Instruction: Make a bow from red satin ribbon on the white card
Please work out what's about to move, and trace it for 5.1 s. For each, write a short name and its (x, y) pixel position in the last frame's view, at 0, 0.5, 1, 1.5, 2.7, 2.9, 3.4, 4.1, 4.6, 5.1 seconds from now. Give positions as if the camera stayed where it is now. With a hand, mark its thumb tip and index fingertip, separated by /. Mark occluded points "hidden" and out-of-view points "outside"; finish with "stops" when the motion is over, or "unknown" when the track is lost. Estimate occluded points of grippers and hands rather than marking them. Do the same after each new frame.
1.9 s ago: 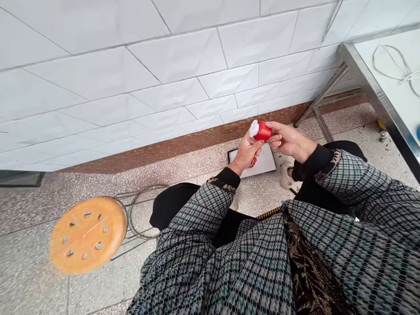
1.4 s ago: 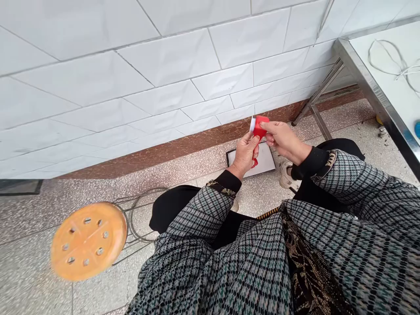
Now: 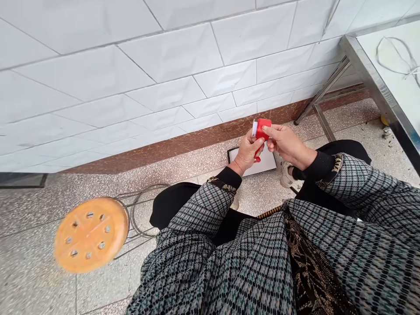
red satin ribbon: (263, 129) (266, 128) (266, 137) (264, 133) (264, 131) (271, 124) (268, 133) (272, 125) (266, 135) (255, 132)
white cylindrical ribbon core: (255, 129) (259, 124) (256, 134) (254, 130) (256, 128) (263, 120) (259, 129) (264, 119) (257, 132) (245, 130)
left hand: (265, 136)/(262, 135) (265, 137)/(262, 137) (267, 150)/(265, 125) (267, 144)/(260, 124) (266, 138)/(260, 125) (265, 135)/(262, 133) (268, 143)/(263, 125) (267, 137)/(264, 137) (266, 146)/(260, 129) (260, 141)/(251, 126)
right hand: (258, 124)/(266, 131) (266, 120)/(268, 121) (264, 129)/(268, 130) (260, 125)/(266, 131) (262, 128)/(267, 130) (267, 120)/(272, 122) (266, 127)/(268, 126) (269, 118)/(272, 121) (263, 127)/(266, 129) (252, 126)/(256, 131)

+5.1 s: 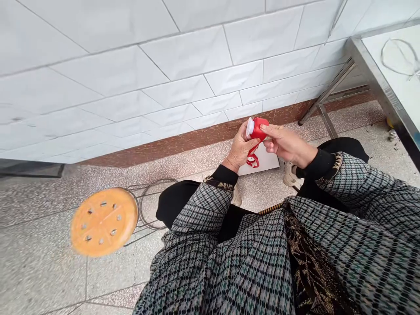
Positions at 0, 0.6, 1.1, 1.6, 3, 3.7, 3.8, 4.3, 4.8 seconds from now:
red satin ribbon: (260, 129) (251, 120) (262, 121) (266, 131) (265, 122) (264, 126) (264, 127) (264, 124) (262, 124)
white cylindrical ribbon core: (250, 127) (242, 117) (253, 116) (257, 128) (257, 119) (255, 123) (254, 124) (256, 120) (253, 124)
left hand: (264, 137)/(256, 123) (252, 129)/(248, 140) (260, 131)/(255, 133) (263, 144)/(265, 121) (265, 130)/(261, 123) (267, 136)/(262, 121) (265, 135)/(261, 123) (266, 131)/(262, 120) (263, 131)/(261, 131)
right hand: (257, 122)/(261, 128) (250, 112)/(252, 111) (262, 114)/(265, 114) (267, 123)/(267, 123) (263, 117)/(268, 121) (264, 120)/(266, 119) (262, 121)/(266, 121) (264, 116)/(266, 116) (259, 121)/(265, 127)

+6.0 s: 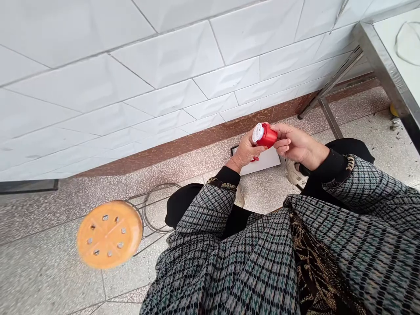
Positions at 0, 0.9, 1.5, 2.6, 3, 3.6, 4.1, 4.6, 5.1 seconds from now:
red satin ribbon: (268, 136) (270, 129) (266, 131) (265, 133) (273, 125) (269, 137) (274, 124) (270, 138) (273, 125)
white cylindrical ribbon core: (258, 132) (261, 125) (257, 129) (256, 132) (265, 118) (258, 135) (266, 117) (260, 136) (265, 120)
right hand: (267, 127)/(269, 128) (268, 122)/(271, 123) (264, 125)/(273, 132) (262, 128)/(271, 135) (272, 114)/(276, 116) (265, 129)/(268, 131) (273, 111)/(278, 117) (266, 128)/(271, 129) (269, 116)/(274, 123)

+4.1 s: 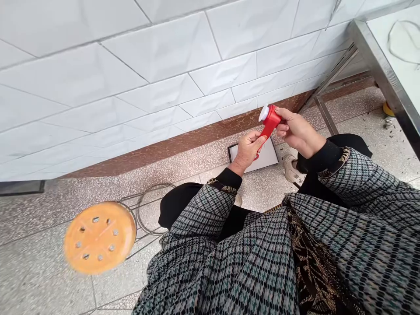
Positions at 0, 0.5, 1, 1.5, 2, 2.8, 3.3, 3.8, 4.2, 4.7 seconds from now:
red satin ribbon: (272, 120) (268, 134) (270, 121) (267, 132) (263, 130) (267, 136) (271, 120) (268, 133) (266, 127) (263, 124)
white cylindrical ribbon core: (264, 113) (257, 132) (262, 116) (257, 128) (254, 127) (257, 133) (264, 114) (258, 130) (256, 127) (255, 120)
left hand: (268, 134)/(264, 138) (266, 148)/(263, 121) (266, 135)/(263, 131) (267, 142)/(260, 119) (265, 139)/(261, 125) (266, 148)/(263, 123) (266, 136)/(262, 133) (265, 143)/(258, 121) (264, 135)/(257, 123) (263, 136)/(260, 137)
right hand: (271, 106)/(275, 112) (263, 124)/(268, 125) (266, 112)/(271, 118) (263, 122)/(268, 124) (260, 123)/(267, 129) (265, 128)/(269, 128) (268, 115)/(273, 118) (266, 125)/(269, 125) (260, 122)/(266, 129) (261, 116)/(264, 116)

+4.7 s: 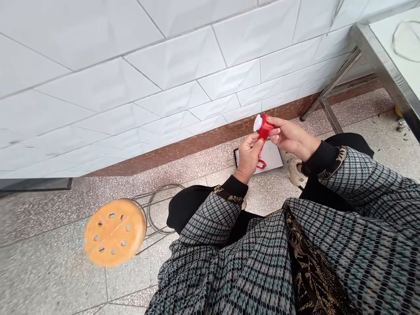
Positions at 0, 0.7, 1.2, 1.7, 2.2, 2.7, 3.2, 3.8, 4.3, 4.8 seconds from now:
red satin ribbon: (265, 127) (267, 133) (256, 128) (261, 130) (258, 104) (261, 116) (261, 121) (263, 117) (263, 119) (263, 124)
white cylindrical ribbon core: (258, 123) (257, 130) (244, 126) (248, 128) (248, 102) (253, 110) (252, 117) (255, 112) (255, 114) (253, 120)
left hand: (266, 138)/(263, 139) (262, 143)/(256, 144) (254, 139)/(243, 131) (261, 147)/(252, 113) (259, 115)/(254, 105) (260, 122)/(257, 107) (261, 129)/(258, 116) (265, 125)/(262, 123) (263, 127)/(254, 136) (266, 133)/(258, 115)
right hand: (263, 118)/(266, 119) (265, 124)/(266, 125) (252, 119)/(253, 120) (257, 120)/(259, 121) (258, 103)/(266, 112) (264, 108)/(266, 107) (262, 114)/(266, 114) (265, 111)/(268, 113) (265, 111)/(267, 111) (263, 116)/(266, 114)

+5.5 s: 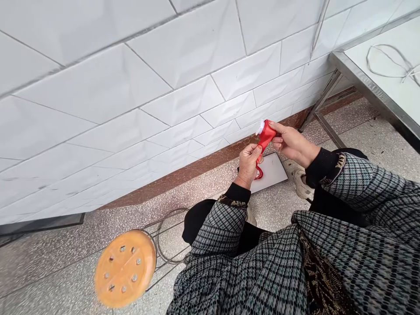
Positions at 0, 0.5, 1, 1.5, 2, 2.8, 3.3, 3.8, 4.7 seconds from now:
red satin ribbon: (267, 133) (266, 143) (264, 138) (264, 140) (262, 143) (265, 141) (267, 147) (268, 136) (266, 146)
white cylindrical ribbon core: (260, 127) (257, 139) (256, 137) (256, 137) (253, 142) (258, 136) (257, 146) (261, 131) (257, 144)
left hand: (262, 145)/(259, 150) (267, 152)/(258, 135) (265, 146)/(262, 142) (264, 147)/(261, 149) (260, 150)/(259, 147) (266, 150)/(263, 156) (268, 158)/(261, 138) (265, 146)/(263, 151) (268, 155)/(260, 138)
right hand: (266, 123)/(271, 127) (265, 134)/(266, 135) (261, 137)/(267, 141) (266, 134)/(267, 133) (262, 136)/(264, 139) (266, 132)/(268, 132) (263, 139)/(267, 140) (268, 129)/(272, 130) (263, 139)/(267, 141)

